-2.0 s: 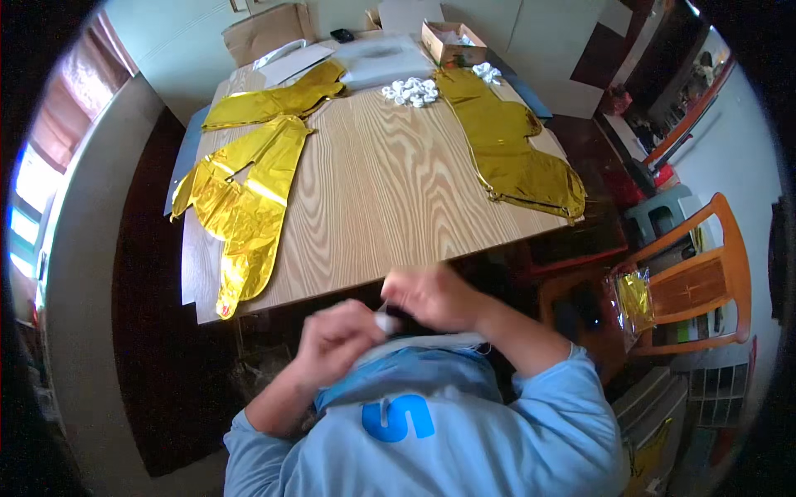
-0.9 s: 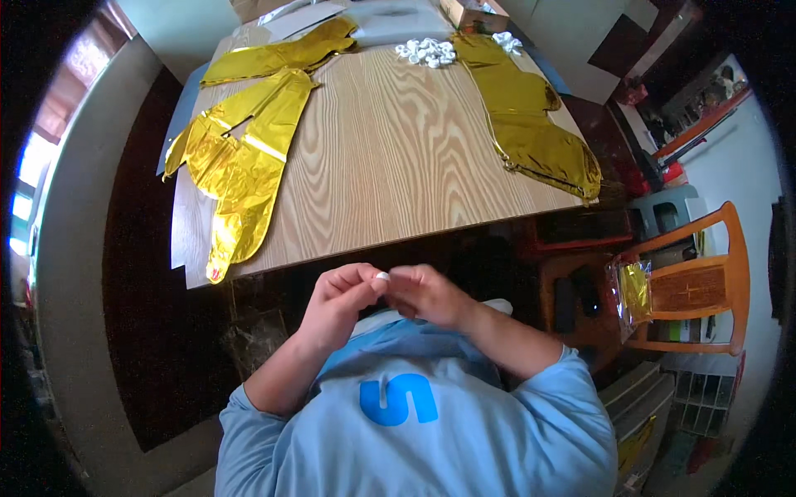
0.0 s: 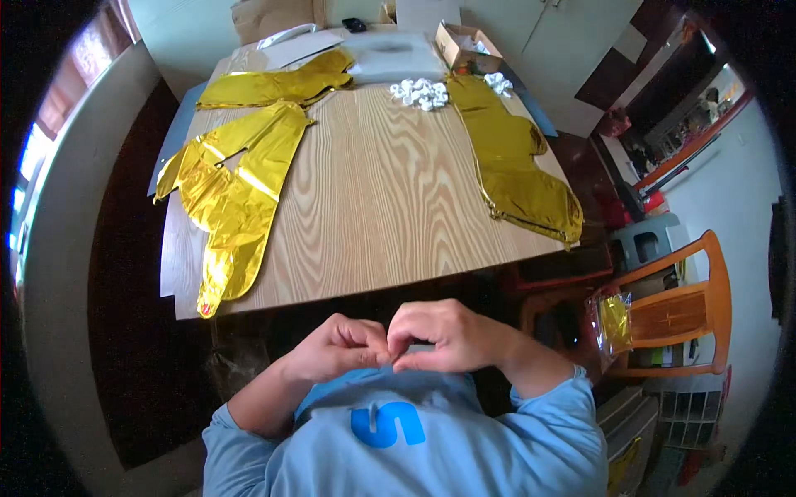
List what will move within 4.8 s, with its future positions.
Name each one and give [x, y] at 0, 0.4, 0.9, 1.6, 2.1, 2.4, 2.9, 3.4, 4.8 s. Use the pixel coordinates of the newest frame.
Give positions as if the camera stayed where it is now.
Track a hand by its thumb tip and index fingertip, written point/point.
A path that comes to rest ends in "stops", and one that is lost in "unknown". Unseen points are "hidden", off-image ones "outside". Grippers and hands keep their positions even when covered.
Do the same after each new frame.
white string wound into a small coil: [389, 359] [382, 324] [440, 118] hidden hidden hidden hidden hidden hidden
white string wound into a small coil: hidden hidden hidden hidden hidden [370, 352] [352, 363] [348, 335] hidden
left hand: [386, 359]/[389, 363] [375, 320]/[385, 317] [341, 297]/[351, 287] [327, 342]/[333, 337] [358, 364]/[357, 361] [356, 354]/[356, 352] [343, 354]/[346, 352] [335, 310]/[340, 302] [353, 329]/[359, 325]
right hand: [403, 366]/[401, 350] [394, 332]/[396, 319] [440, 115]/[444, 117] [436, 216]/[440, 212] [385, 361]/[387, 353] [383, 345]/[385, 344] [360, 349]/[347, 368] [369, 377]/[373, 377] [366, 369]/[370, 367]

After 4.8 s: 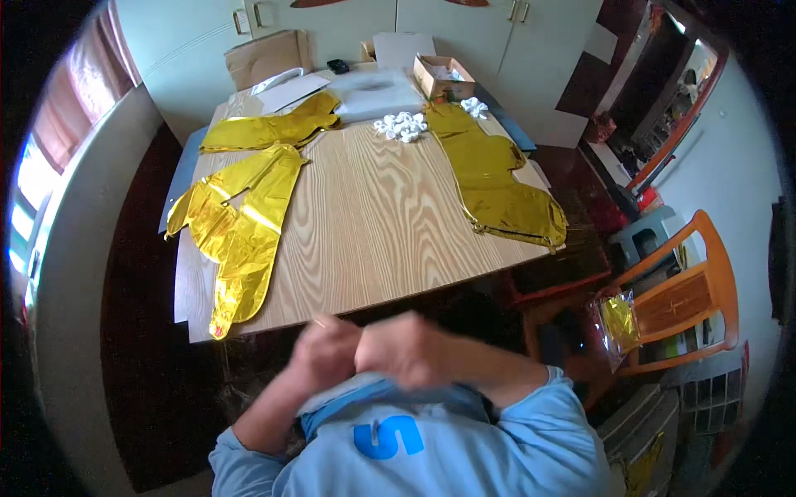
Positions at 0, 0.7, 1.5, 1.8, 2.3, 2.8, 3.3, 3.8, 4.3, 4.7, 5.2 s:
white string wound into a small coil: hidden [347, 312] [366, 336] [373, 340] [386, 347] [364, 320] [353, 341] [363, 324] [354, 304] [372, 339] [374, 325]
left hand: [356, 339]/[360, 334] [346, 325]/[354, 312] [363, 345]/[367, 341] [365, 353]/[376, 341] [375, 358]/[389, 351] [357, 330]/[367, 319] [349, 353]/[359, 342] [354, 339]/[365, 328] [348, 323]/[358, 309] [365, 350]/[377, 340] [369, 335]/[377, 327]
right hand: [366, 369]/[371, 367] [373, 346]/[382, 345] [369, 336]/[378, 335] [366, 332]/[373, 333] [379, 290]/[387, 294] [370, 341]/[379, 343] [374, 330]/[381, 329] [376, 364]/[381, 366] [368, 368]/[375, 364] [374, 309]/[377, 308] [371, 304]/[378, 301]

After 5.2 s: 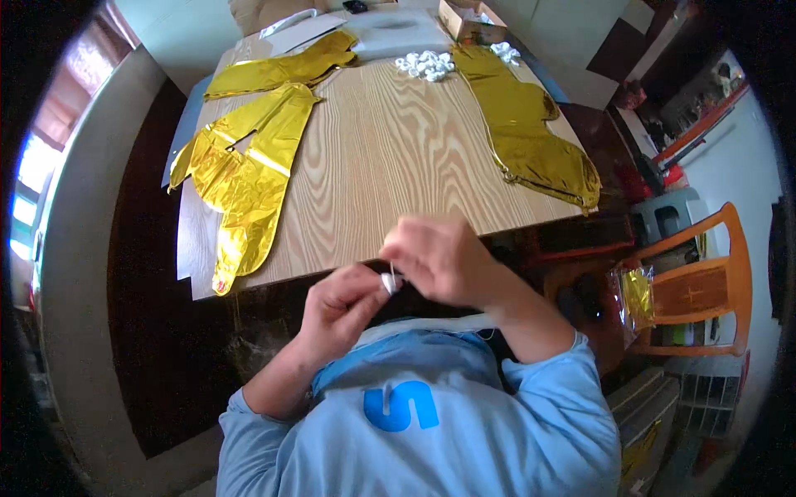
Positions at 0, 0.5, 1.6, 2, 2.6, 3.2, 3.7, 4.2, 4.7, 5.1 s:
white string wound into a small coil: [389, 283] [366, 265] [410, 260] [412, 207] [401, 73] [392, 65] stops
white string wound into a small coil: hidden hidden hidden hidden hidden hidden hidden [361, 331] [360, 314] [359, 294]
left hand: [383, 294]/[392, 285] [365, 271]/[379, 267] [401, 257]/[410, 260] [385, 204]/[402, 194] [326, 241]/[338, 224] [338, 311]/[341, 301] [360, 327]/[360, 326] [351, 331]/[354, 330] [361, 328]/[363, 322] [348, 299]/[350, 296]
right hand: [387, 259]/[395, 255] [378, 289]/[386, 288] [421, 262]/[415, 240] [415, 192]/[422, 184] [402, 64]/[408, 64] [410, 305]/[410, 301] [381, 315]/[384, 311] [377, 315]/[379, 312] [367, 310]/[369, 310] [370, 296]/[368, 304]

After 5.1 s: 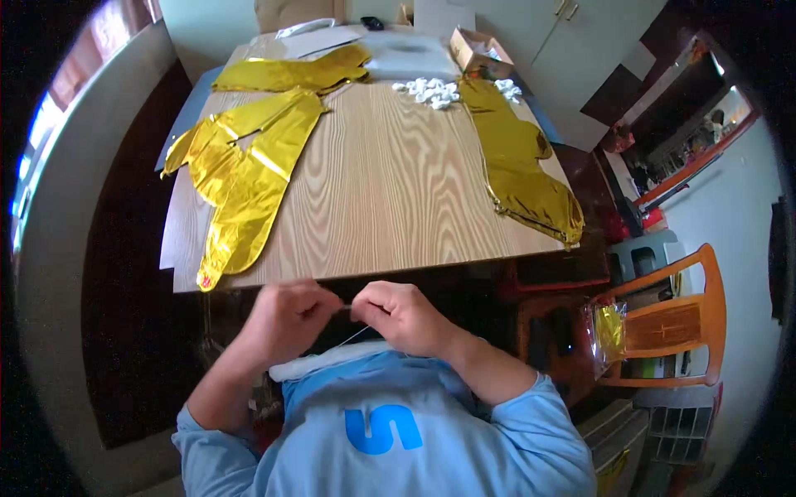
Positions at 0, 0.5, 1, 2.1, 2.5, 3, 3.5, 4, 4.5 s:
white string wound into a small coil: [347, 307] [378, 311] [348, 302] [387, 333] [357, 275] [349, 264] [339, 253] [359, 282] [398, 320]
left hand: [336, 311]/[338, 309] [352, 321]/[365, 316] [328, 296]/[338, 289] [355, 322]/[363, 319] [345, 292]/[358, 278] [348, 287]/[358, 279] [353, 293]/[363, 283] [358, 303]/[370, 296] [380, 330]/[388, 322]
right hand: [358, 310]/[354, 318] [371, 298]/[379, 296] [363, 350]/[365, 349] [378, 319]/[381, 319] [375, 334]/[381, 333] [377, 328]/[384, 325] [376, 326]/[380, 326] [376, 307]/[380, 308] [375, 276]/[379, 279]

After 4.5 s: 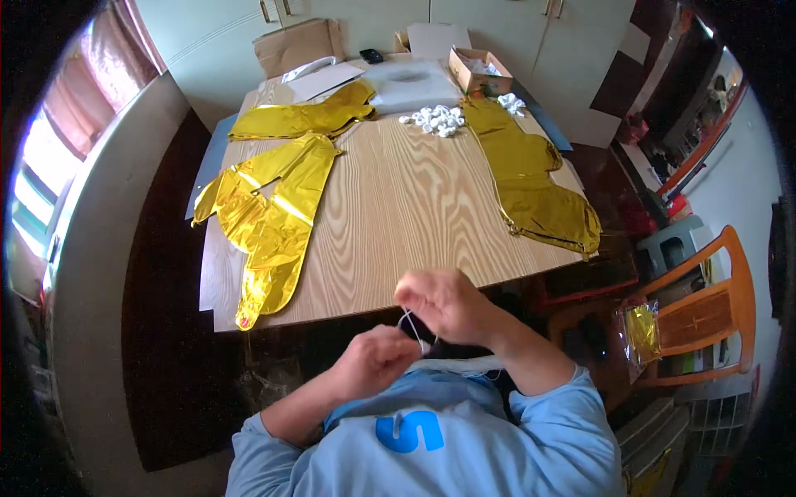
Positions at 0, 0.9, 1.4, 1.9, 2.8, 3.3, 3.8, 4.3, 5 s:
white string wound into a small coil: [423, 347] [382, 328] [420, 350] [393, 313] [397, 319] [404, 333] [391, 313] [400, 320] [408, 296]
left hand: [407, 355]/[414, 349] [378, 330]/[383, 322] [396, 347]/[405, 337] [393, 338]/[399, 331] [393, 330]/[402, 326] [397, 344]/[408, 335] [385, 324]/[396, 316] [391, 326]/[401, 325] [389, 292]/[403, 281]
right hand: [398, 309]/[403, 311] [395, 345]/[405, 343] [397, 319]/[403, 319] [394, 335]/[403, 332] [412, 317]/[405, 300] [415, 347]/[402, 324] [400, 327]/[399, 322] [413, 329]/[406, 310] [417, 298]/[419, 288]

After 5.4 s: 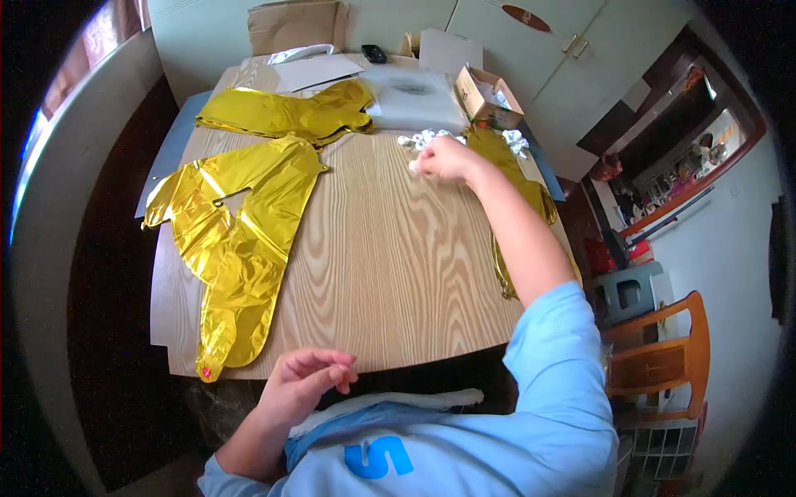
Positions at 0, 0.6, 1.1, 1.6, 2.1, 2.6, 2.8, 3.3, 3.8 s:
white string wound into a small coil: [414, 166] [422, 138] hidden hidden hidden hidden hidden hidden hidden
white string wound into a small coil: hidden hidden hidden [356, 411] [352, 408] [345, 403] [391, 426] [375, 418] [364, 413]
left hand: [336, 370]/[347, 358] [330, 396]/[342, 388] [335, 412]/[337, 405] [344, 412]/[344, 410] [356, 425]/[352, 424] [326, 378]/[335, 376] [368, 432]/[379, 434] [355, 417]/[368, 414] [349, 409]/[355, 410]
right hand: [413, 170]/[422, 171] [423, 143]/[430, 143] [388, 408]/[387, 401] [368, 406]/[369, 402] [363, 401]/[341, 404] [368, 439]/[371, 436] [385, 413]/[388, 411] [382, 438]/[385, 438] [384, 454]/[384, 449]

